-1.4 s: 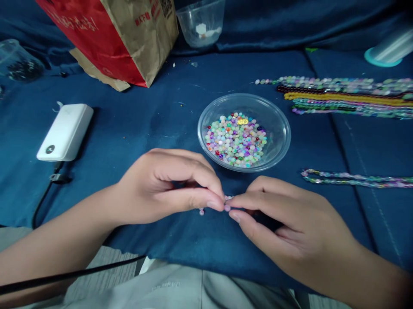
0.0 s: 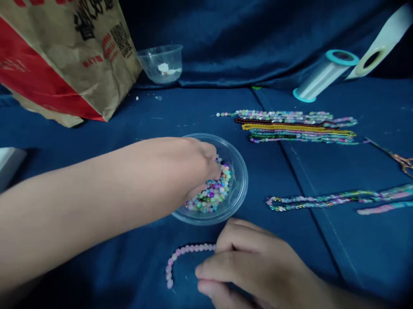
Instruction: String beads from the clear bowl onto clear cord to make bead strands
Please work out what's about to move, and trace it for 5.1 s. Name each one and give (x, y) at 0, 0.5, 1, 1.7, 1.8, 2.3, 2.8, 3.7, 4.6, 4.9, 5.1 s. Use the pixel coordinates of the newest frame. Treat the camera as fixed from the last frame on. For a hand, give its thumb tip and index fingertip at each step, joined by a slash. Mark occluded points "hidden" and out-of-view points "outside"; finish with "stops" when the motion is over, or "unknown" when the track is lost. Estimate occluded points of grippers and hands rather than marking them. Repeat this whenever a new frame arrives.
pink bead strand: (188, 249) (187, 252) (186, 255) (181, 262) (182, 262) (191, 260) (182, 259) (198, 253) (190, 253) (192, 260) (184, 257)
pale pink bead: (170, 284) (169, 289) (169, 293) (163, 300) (164, 300) (165, 298) hidden hidden hidden hidden (167, 296)
cream bead: hidden hidden hidden (178, 246) (180, 249) (184, 259) (193, 273) (196, 275) (180, 291) (175, 297) (171, 301)

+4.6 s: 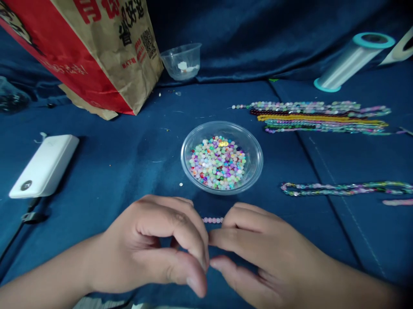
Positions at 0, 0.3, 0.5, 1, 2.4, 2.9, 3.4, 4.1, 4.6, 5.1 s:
cream bead: (202, 245) (199, 248) (195, 250) (196, 247) (197, 245) (198, 245) stops
rose pink bead: hidden hidden hidden hidden hidden hidden (188, 222) (210, 213) (212, 217) (215, 227)
left hand: (212, 300)/(207, 288) (216, 280)/(217, 269) (190, 198)/(201, 191) (192, 157)/(187, 163) (196, 155)/(193, 156) (193, 151)/(188, 158) (169, 222)/(174, 224) (208, 218)/(215, 212) (209, 222)/(221, 218) (212, 234)/(223, 231)
right hand: (218, 251)/(209, 261) (216, 257)/(216, 277) (214, 259)/(208, 264) (220, 246)/(215, 261) (226, 241)/(220, 259) (224, 240)/(218, 261) (227, 228)/(221, 248) (228, 229)/(215, 240) (227, 227)/(219, 241) (226, 225)/(219, 243)

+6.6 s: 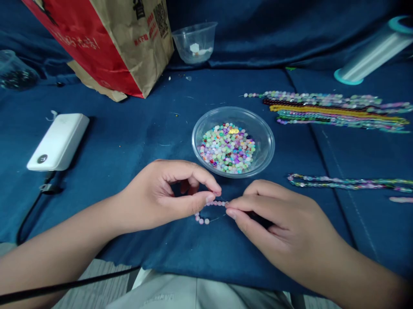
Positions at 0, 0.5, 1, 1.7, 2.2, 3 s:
pink bead strand: (214, 203) (217, 203) (214, 203) (210, 205) (222, 206) hidden
rose pink bead: (216, 195) (218, 197) (221, 205) (221, 217) hidden hidden
left hand: (213, 199)/(218, 194) (216, 202)/(220, 196) (218, 211)/(227, 208) (215, 226)/(231, 219) (217, 230)/(230, 230) (209, 219)/(202, 225)
right hand: (236, 205)/(225, 215) (235, 206)/(225, 217) (233, 208)/(227, 222) (227, 218)/(223, 227) (223, 235)/(218, 244) (211, 241)/(193, 242)

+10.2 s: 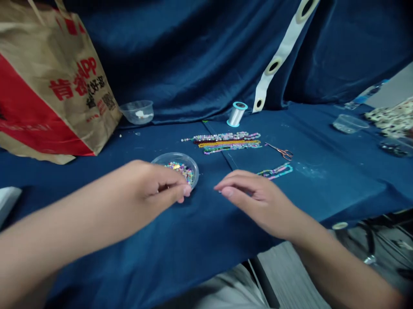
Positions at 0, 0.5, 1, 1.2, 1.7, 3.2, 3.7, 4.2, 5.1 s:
length of clear cord: (201, 191) (193, 209) (197, 203) (200, 201) (189, 208) (189, 193) hidden hidden (183, 209)
left hand: (190, 189)/(175, 204) (191, 216)/(193, 230) (190, 215)/(194, 227) (188, 210)/(193, 224) (188, 212)/(187, 229) (168, 196)/(170, 201) (179, 176)/(180, 182) unknown
right hand: (221, 190)/(215, 196) (187, 198)/(189, 205) (203, 179)/(201, 196) (202, 181)/(210, 208) (184, 211)/(181, 208) (196, 182)/(192, 189) (193, 186)/(190, 196) (195, 187)/(189, 195) (186, 207)/(186, 206)

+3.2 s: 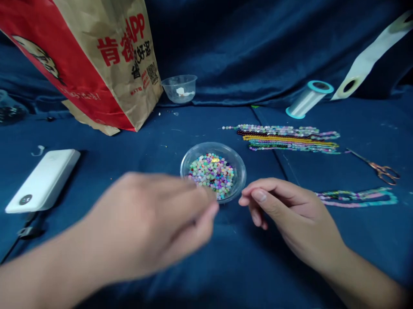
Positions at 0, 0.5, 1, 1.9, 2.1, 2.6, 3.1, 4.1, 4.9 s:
length of clear cord: (237, 203) hidden hidden (223, 217) (222, 216) (224, 217) (221, 220) (219, 224) (216, 231)
cream bead: hidden hidden hidden (206, 210) (205, 208) (205, 209) (211, 216) (212, 223) (213, 231)
left hand: (216, 205)/(211, 206) (218, 171)/(219, 178) unknown
right hand: (251, 190)/(241, 197) (244, 194)/(237, 205) (244, 194)/(234, 202) (228, 217)/(225, 212) (225, 218)/(223, 214) (229, 219)/(228, 228) (233, 219)/(230, 224) (230, 222)/(224, 229) (225, 231)/(218, 242)

